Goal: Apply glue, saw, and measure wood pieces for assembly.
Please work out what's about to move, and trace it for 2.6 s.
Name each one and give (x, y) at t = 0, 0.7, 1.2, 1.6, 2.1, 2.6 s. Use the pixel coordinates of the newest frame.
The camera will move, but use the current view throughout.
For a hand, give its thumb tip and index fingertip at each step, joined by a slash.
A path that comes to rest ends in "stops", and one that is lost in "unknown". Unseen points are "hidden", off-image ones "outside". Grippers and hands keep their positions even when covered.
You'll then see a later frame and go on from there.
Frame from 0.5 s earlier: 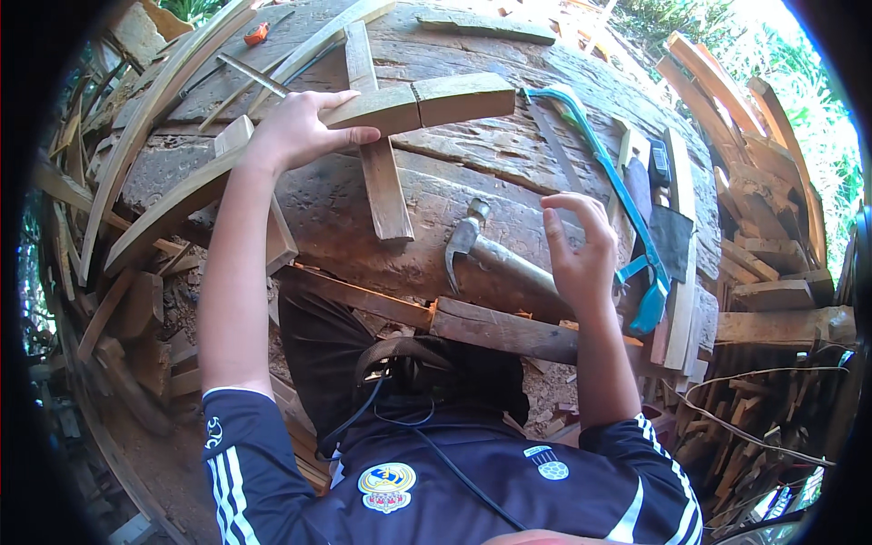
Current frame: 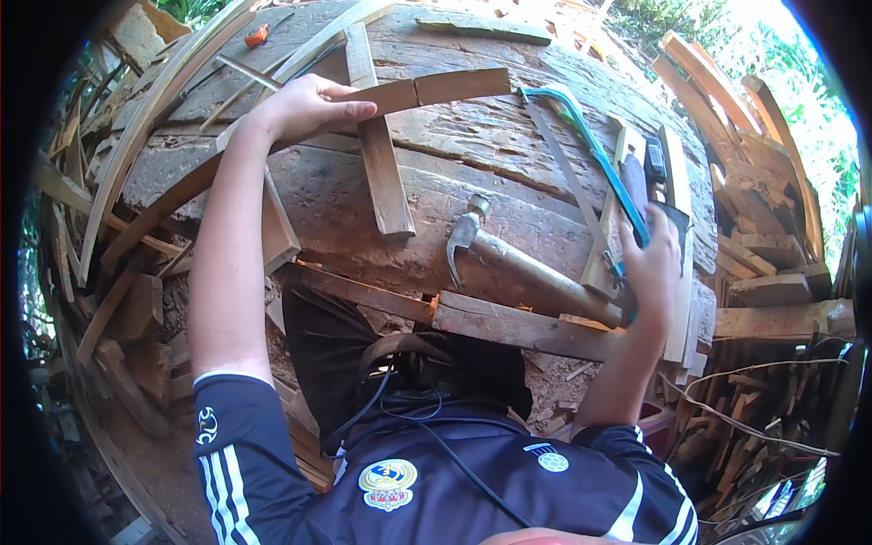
long curved wooden beam: (218, 166) (237, 165) (257, 160) (253, 165) stops
teal hacksaw: (624, 198) (608, 178) (573, 197) (560, 189) (447, 135) (414, 103)
left hand: (377, 112)/(364, 100) (361, 124)/(323, 85) (397, 126)/(375, 80) stops
right hand: (626, 226)/(649, 212) (634, 260)/(645, 228) (605, 281)/(577, 247) (559, 294)/(565, 237) (467, 201)/(475, 143) (429, 136)/(434, 95)

